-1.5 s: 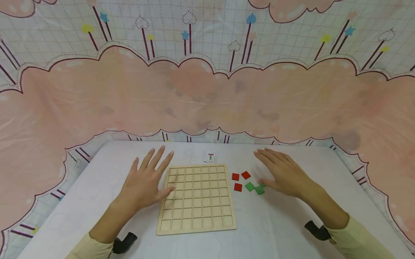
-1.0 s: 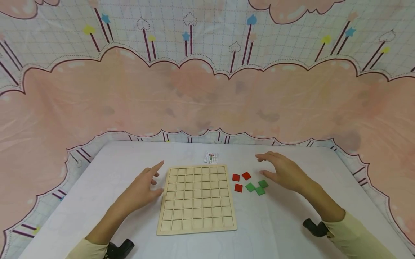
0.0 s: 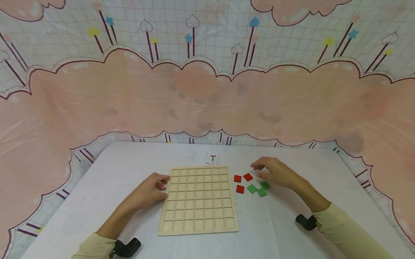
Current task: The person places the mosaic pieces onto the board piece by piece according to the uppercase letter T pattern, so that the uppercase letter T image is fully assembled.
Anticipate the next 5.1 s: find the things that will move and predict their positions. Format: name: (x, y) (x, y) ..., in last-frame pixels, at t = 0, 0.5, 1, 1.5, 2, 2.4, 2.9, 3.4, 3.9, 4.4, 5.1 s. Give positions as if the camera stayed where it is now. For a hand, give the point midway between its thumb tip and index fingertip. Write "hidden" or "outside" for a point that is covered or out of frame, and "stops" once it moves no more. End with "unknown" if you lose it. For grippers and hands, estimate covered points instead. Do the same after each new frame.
red square mosaic tile: (248, 177) (248, 177) (248, 178) (248, 178) (248, 179) (249, 178) (248, 175) (245, 173) (241, 171) (235, 171) (227, 170)
right hand: (249, 171) (245, 175) (244, 178) (243, 180) (243, 180) (244, 180) (244, 177) (241, 175) (236, 173) (230, 172) (223, 172)

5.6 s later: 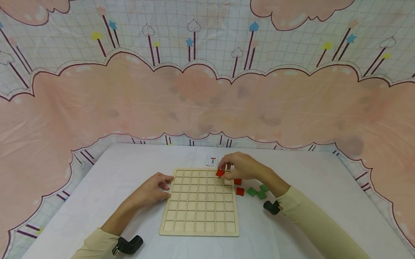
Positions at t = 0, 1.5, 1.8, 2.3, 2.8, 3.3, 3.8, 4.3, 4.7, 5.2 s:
red square mosaic tile: (220, 173) (204, 177) (201, 178) (197, 180) stops
right hand: (216, 175) (199, 178) (196, 179) (191, 181) (190, 181) (191, 179) (199, 176) (211, 176) (219, 176) (227, 177)

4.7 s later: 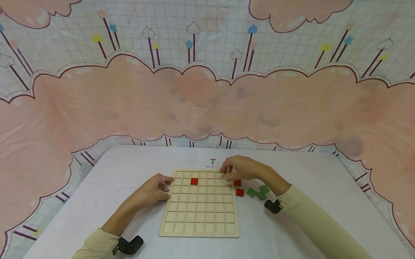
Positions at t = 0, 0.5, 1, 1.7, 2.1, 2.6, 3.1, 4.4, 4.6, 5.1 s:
right hand: (219, 177) (227, 178) (233, 181) (233, 183) (232, 184) (234, 185) (234, 184) (234, 183) (233, 183) (230, 181)

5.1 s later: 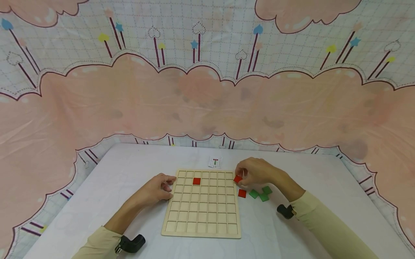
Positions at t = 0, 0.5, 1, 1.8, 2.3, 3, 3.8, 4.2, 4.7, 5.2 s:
red square mosaic tile: (238, 179) (234, 178) (230, 178) (221, 177) (215, 177) (209, 180) (205, 181) stops
right hand: (233, 182) (229, 180) (225, 180) (216, 179) (210, 179) (204, 181) (200, 181) (203, 180) (212, 178) (221, 178)

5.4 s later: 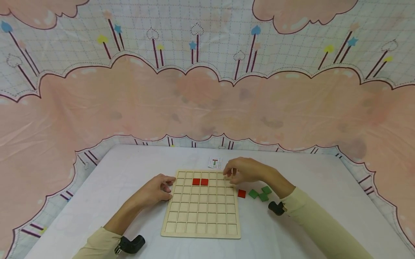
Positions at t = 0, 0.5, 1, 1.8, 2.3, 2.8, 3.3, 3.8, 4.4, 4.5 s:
red square mosaic tile: (242, 194) (242, 194) (242, 194) (242, 194) (242, 193) (242, 192) (241, 191) (239, 188) (236, 184) (235, 184)
right hand: (223, 180) (230, 183) (235, 187) (237, 193) (238, 194) (238, 193) (237, 193) (235, 190) (232, 186) (231, 185)

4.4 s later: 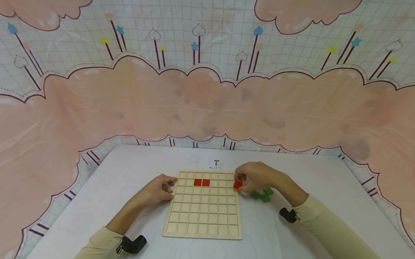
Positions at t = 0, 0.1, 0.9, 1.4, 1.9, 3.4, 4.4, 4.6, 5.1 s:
red square mosaic tile: (237, 185) (236, 185) (230, 182) (226, 181) (221, 181) (214, 183) stops
right hand: (233, 187) (232, 186) (225, 184) (222, 183) (216, 183) (211, 182) (229, 182) (233, 184) (243, 186)

